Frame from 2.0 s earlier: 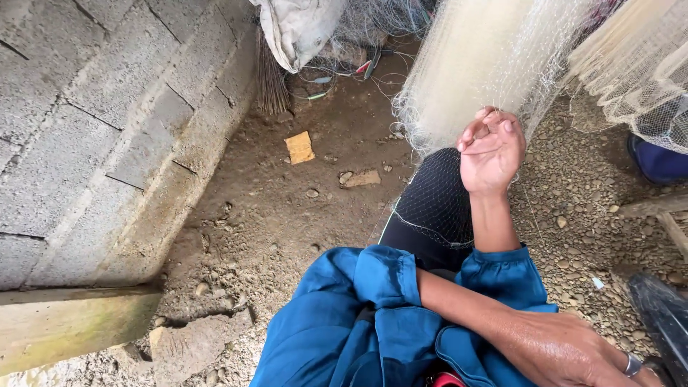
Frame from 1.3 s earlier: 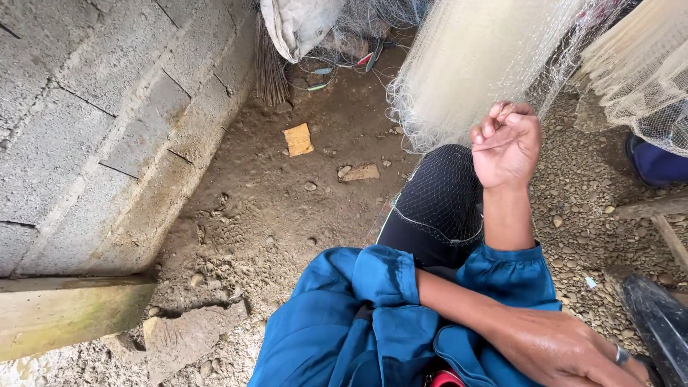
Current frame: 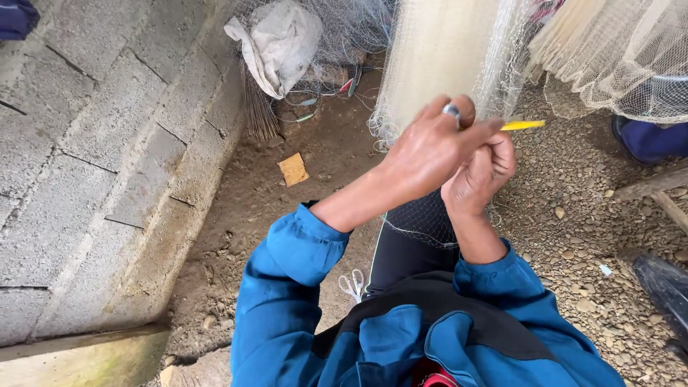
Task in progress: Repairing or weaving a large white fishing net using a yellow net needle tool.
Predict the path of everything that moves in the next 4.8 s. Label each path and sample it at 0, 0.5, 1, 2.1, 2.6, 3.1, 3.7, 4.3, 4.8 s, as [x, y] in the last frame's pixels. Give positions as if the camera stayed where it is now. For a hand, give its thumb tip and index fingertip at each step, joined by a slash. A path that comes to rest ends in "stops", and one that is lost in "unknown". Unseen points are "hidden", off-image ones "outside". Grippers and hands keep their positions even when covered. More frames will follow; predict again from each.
yellow net needle: [484, 128] [528, 99] [408, 117] [427, 226] [405, 155] [412, 106] [476, 126] [410, 115] [415, 103]
large white fishing net: [446, 62] [434, 49] [445, 58] [430, 79] [429, 76] [442, 62] [433, 59] [440, 57] [437, 53]
left hand: [475, 133]/[493, 124] [499, 104]/[519, 96] [430, 133]/[427, 136] [428, 231]/[438, 210] [392, 164]/[406, 149] [436, 109]/[441, 105] [495, 141]/[510, 140] [441, 117]/[434, 121] [448, 118]/[436, 119]
right hand: [474, 135]/[471, 145] [467, 129]/[471, 130] [468, 126]/[470, 129] [456, 130]/[455, 126] [473, 129]/[472, 127] [479, 135]/[481, 135] [486, 145]/[479, 120] [477, 141]/[484, 130] [476, 129]/[477, 130]

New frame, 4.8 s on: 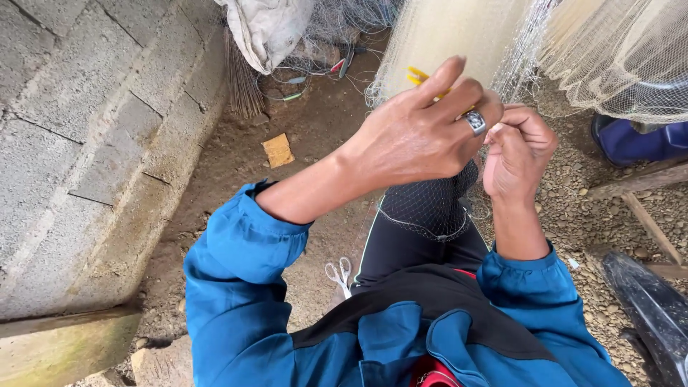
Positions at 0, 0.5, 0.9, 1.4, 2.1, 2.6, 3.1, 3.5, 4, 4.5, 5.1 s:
yellow net needle: [446, 99] [477, 98] [464, 126] [472, 255] [452, 225] [450, 233] [459, 231] [505, 262] [558, 271] [565, 265] [556, 264]
large white fishing net: [460, 43] [452, 47] [462, 50] [462, 50] [476, 49] [487, 44] [524, 36] [509, 54] [506, 63] [511, 62] [514, 65]
left hand: [484, 119]/[465, 117] [469, 146]/[470, 141] [461, 162]/[457, 158] [484, 274]/[490, 275] [450, 230]/[459, 211] [447, 236]/[458, 218] [458, 239]/[473, 218] [503, 265]/[515, 241] [557, 273]/[562, 252] [574, 274]/[579, 242] [572, 278]/[570, 240]
right hand: [492, 128]/[494, 130] [494, 110]/[496, 135] [496, 125]/[494, 121] [488, 129]/[490, 129] [483, 132]/[485, 127] [484, 144]/[485, 139] [503, 141]/[503, 142] [535, 142]/[530, 139] [599, 136]/[610, 133] [590, 143]/[625, 129] [589, 149]/[630, 127]

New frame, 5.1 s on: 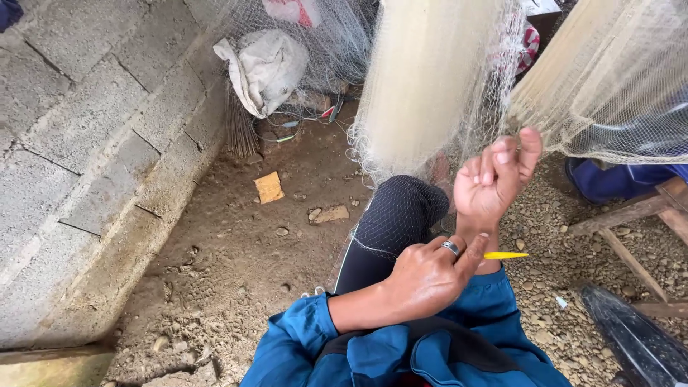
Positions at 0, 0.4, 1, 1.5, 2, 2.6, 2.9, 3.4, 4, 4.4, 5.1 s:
yellow net needle: [476, 256] [442, 279] [368, 134] [416, 92] [445, 114] [514, 288] [510, 295] [517, 252] [414, 139] [462, 130] [503, 93]
large white fishing net: [428, 86] [425, 84] [429, 65] [444, 60] [446, 49] [428, 80] [427, 83] [426, 81] [431, 72] [436, 67] [434, 49]
left hand: [492, 269]/[484, 231] [443, 283]/[454, 256] [380, 132]/[396, 129] [410, 134]/[411, 123] [466, 150]/[476, 145] [556, 328]/[571, 315] [546, 337]/[566, 329] [507, 261]/[535, 258] [418, 136]/[429, 135] [455, 133]/[473, 123] [483, 98]/[508, 87]
right hand: [497, 153]/[524, 133] [454, 163]/[470, 153] [412, 140]/[406, 132] [405, 135]/[405, 153] [433, 145]/[431, 135] [428, 141]/[432, 140] [447, 138]/[437, 139] [444, 140]/[448, 136] [452, 141]/[456, 141] [450, 142]/[446, 145] [464, 136]/[469, 140]

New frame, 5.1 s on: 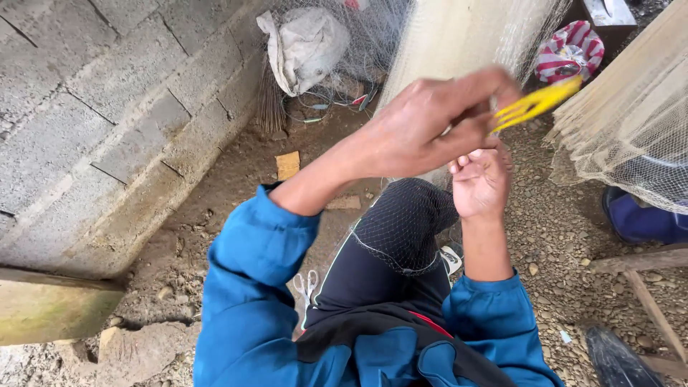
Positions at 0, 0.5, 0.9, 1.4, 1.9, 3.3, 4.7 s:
yellow net needle: [505, 116] [455, 135] [467, 143] [462, 145] [457, 191] [469, 288] [455, 92]
large white fishing net: [460, 54] [479, 72] [475, 73] [465, 80] [452, 88] [437, 96] [474, 63]
left hand: [483, 118]/[510, 110] [481, 138]/[475, 141] [494, 149]/[486, 149] [491, 152]/[483, 150] [496, 225]/[491, 226] [462, 294]/[487, 268] [488, 104]/[467, 120]
right hand: [477, 151]/[482, 157] [505, 156]/[510, 153] [507, 154]/[512, 153] [511, 151]/[516, 150] [498, 154]/[499, 156] [495, 158]/[499, 154] [504, 153]/[494, 156]

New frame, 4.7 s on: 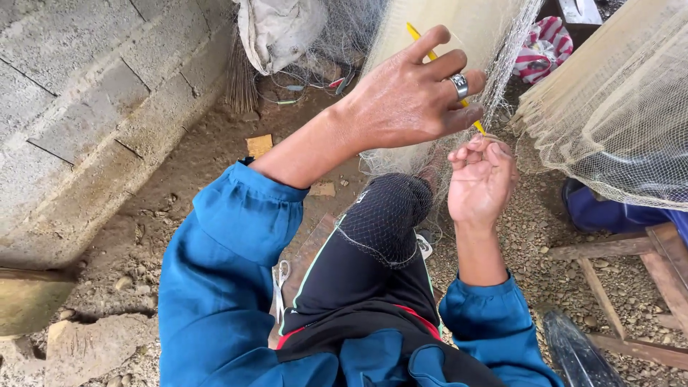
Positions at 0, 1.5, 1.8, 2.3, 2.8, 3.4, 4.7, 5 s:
yellow net needle: [446, 80] [441, 329] [453, 339] [560, 364] [582, 355] [568, 345] [462, 192] [481, 166]
large white fishing net: [464, 48] [419, 87] [420, 89] [420, 84] [422, 83] [423, 82] [424, 76] [426, 73]
left hand: [481, 95]/[457, 111] [445, 326]/[463, 337] [454, 340]/[470, 337] [555, 368]/[583, 355] [577, 359]/[602, 345] [567, 348]/[593, 335] [490, 214]/[498, 183] [491, 162]/[500, 142]
right hand: [490, 148]/[479, 151] [471, 159]/[460, 157] [462, 165]/[460, 163] [514, 154]/[520, 150] [514, 158]/[549, 142] [492, 156]/[528, 140] [530, 153]/[560, 137] [518, 150]/[542, 131]

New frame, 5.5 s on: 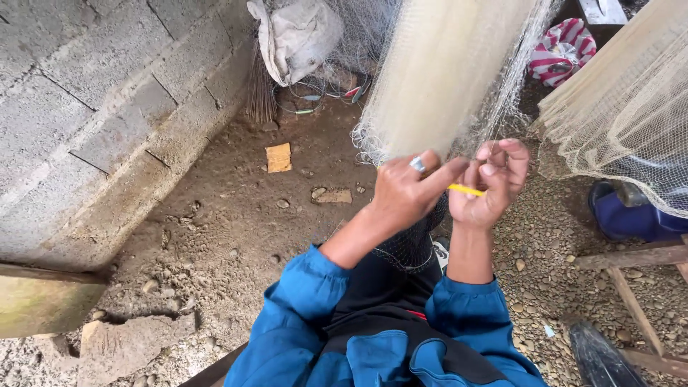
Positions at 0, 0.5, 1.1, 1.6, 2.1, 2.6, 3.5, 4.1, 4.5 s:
yellow net needle: [447, 186] [485, 358] [368, 319] [423, 103] [435, 84] [515, 267] [486, 307] [490, 256] [410, 139]
large white fishing net: [446, 75] [440, 88] [445, 84] [468, 63] [485, 70] [454, 84] [435, 89] [432, 90] [447, 85]
left hand: [457, 174]/[466, 165] [494, 378]/[526, 344] [393, 324]/[411, 326] [462, 110]/[452, 120] [449, 117]/[452, 120] [554, 286]/[538, 286] [516, 323]/[511, 334] [504, 262]/[519, 247] [428, 138]/[436, 140]
right hand: [486, 168]/[508, 142] [458, 159]/[480, 149] [453, 143]/[456, 139] [445, 143]/[436, 146] [438, 144]/[436, 140] [443, 142]/[444, 139] [452, 140]/[449, 138] [461, 142]/[468, 140] [468, 149]/[470, 152]

